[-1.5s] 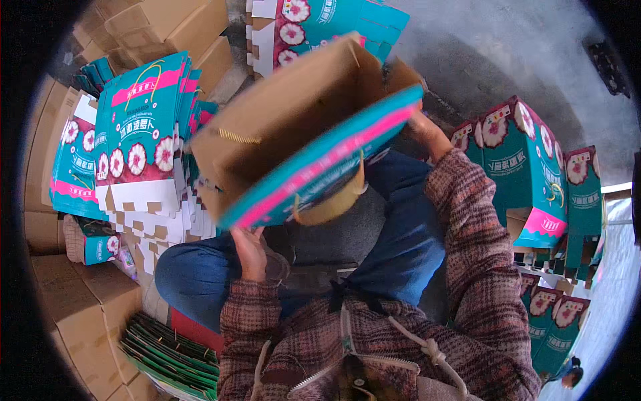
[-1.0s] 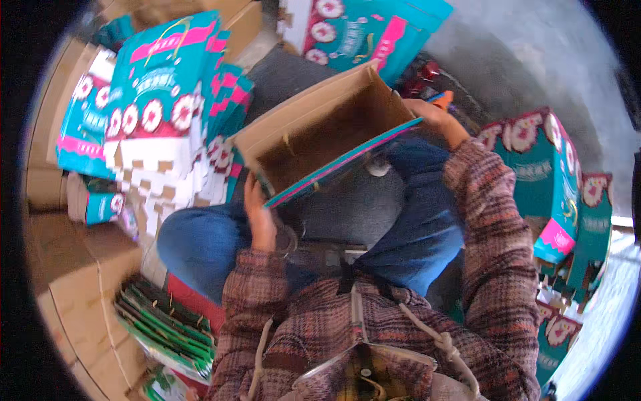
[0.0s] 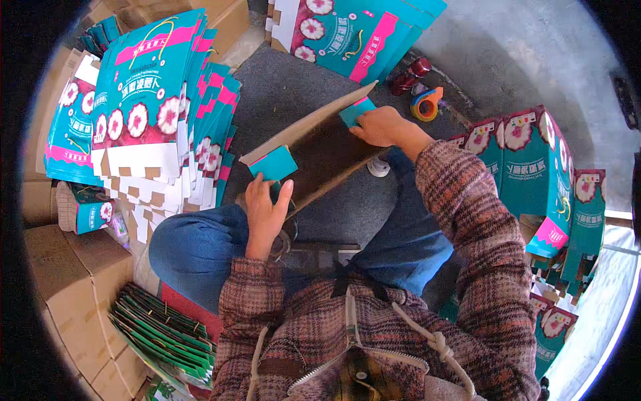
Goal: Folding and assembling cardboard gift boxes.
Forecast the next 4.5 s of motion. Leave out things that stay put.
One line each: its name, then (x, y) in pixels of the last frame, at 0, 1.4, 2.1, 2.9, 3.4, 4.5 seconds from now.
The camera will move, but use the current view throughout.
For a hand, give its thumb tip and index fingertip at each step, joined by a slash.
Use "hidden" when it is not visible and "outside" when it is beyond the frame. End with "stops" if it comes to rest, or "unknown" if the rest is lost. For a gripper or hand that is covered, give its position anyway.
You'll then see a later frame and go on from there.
teal and pink gift box: (316, 155) (326, 160) (318, 156) (326, 119) (568, 172) (566, 213)
left hand: (289, 184)/(270, 180) (251, 186)/(259, 174) (282, 187)/(260, 172) (275, 178)/(267, 166) (519, 204)/(527, 166) (428, 226)/(436, 204)
right hand: (352, 129)/(371, 129) (371, 132)/(375, 102) (376, 162)/(371, 136) (396, 112)/(422, 70) (583, 254)/(595, 251) (414, 258)/(437, 235)

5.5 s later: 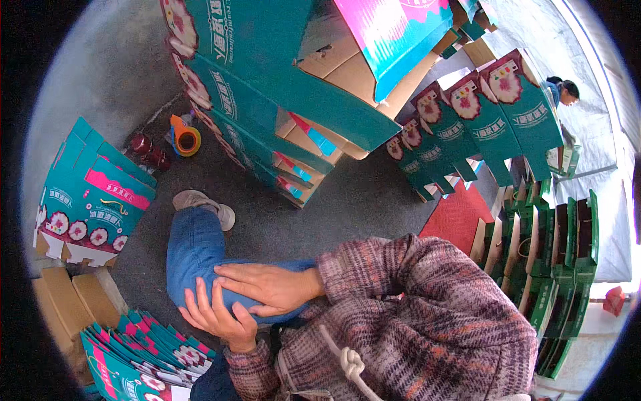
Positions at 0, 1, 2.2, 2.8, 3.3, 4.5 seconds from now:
teal and pink gift box: (311, 50) (330, 76) (425, 114) (487, 172) (486, 183) (516, 171)
stack of nested teal gift boxes: (270, 130) (277, 152) (341, 186) (409, 214) (404, 211) (432, 189)
left hand: (233, 299)/(213, 279) (230, 296)/(215, 280) (245, 298)/(233, 281) (253, 292)/(241, 274) (258, 287)/(245, 270) (258, 281)/(244, 264)
right hand: (253, 308)/(222, 276) (331, 169)/(320, 180) (317, 182)/(307, 188) (383, 184)/(370, 187) (398, 210)/(394, 216) (387, 208)/(389, 220)

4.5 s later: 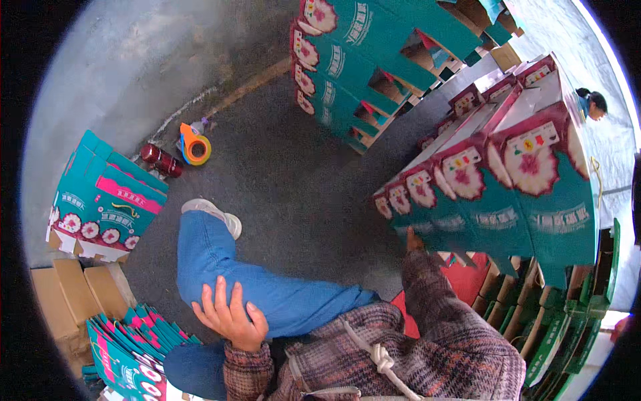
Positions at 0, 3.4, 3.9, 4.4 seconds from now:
teal and pink gift box: (546, 190) (539, 369) stops
stack of nested teal gift boxes: (456, 206) (493, 225) stops
teal and pink gift box: (125, 371) (125, 371) (125, 371) (138, 376)

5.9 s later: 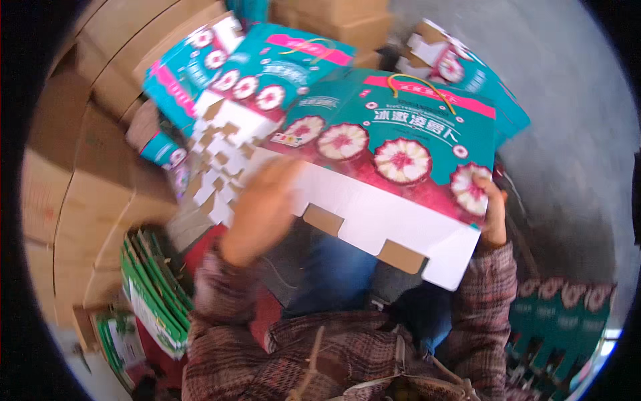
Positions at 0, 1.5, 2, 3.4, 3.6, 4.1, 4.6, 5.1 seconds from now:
teal and pink gift box: (386, 160) (411, 218) (434, 197) (422, 207) (427, 206) (428, 203) (417, 203) (396, 190)
left hand: (293, 190)/(302, 158) (404, 223)/(405, 203) (371, 226)/(388, 193) (390, 271)/(407, 240) (389, 293)/(403, 258) (405, 260)/(417, 232) (418, 259)/(427, 235) (361, 233)/(363, 213)
right hand: (477, 175)/(464, 168) (426, 211)/(428, 207) (472, 169)/(469, 172) (464, 160)/(466, 155) (454, 175)/(454, 178) (455, 174)/(455, 177) (455, 176)/(458, 176) (454, 182)/(446, 189)

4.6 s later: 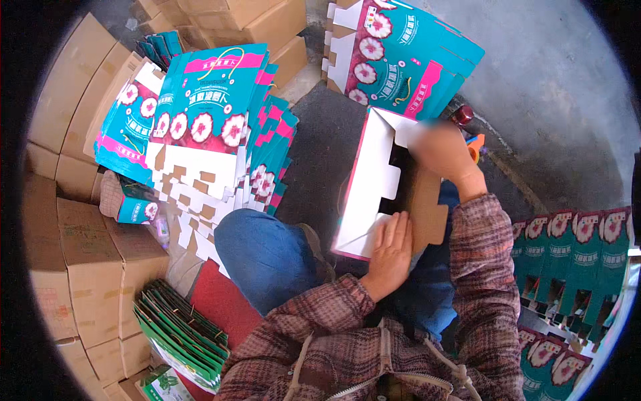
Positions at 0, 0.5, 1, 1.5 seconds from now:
teal and pink gift box: (386, 188) (356, 184) (349, 172) (355, 174)
left hand: (406, 246)/(407, 219) (335, 240)/(330, 218) (338, 216)/(328, 190) (344, 219)/(336, 196)
right hand: (420, 144)/(424, 143) (420, 154)/(415, 161) (398, 186)/(385, 151) (394, 192)/(384, 167)

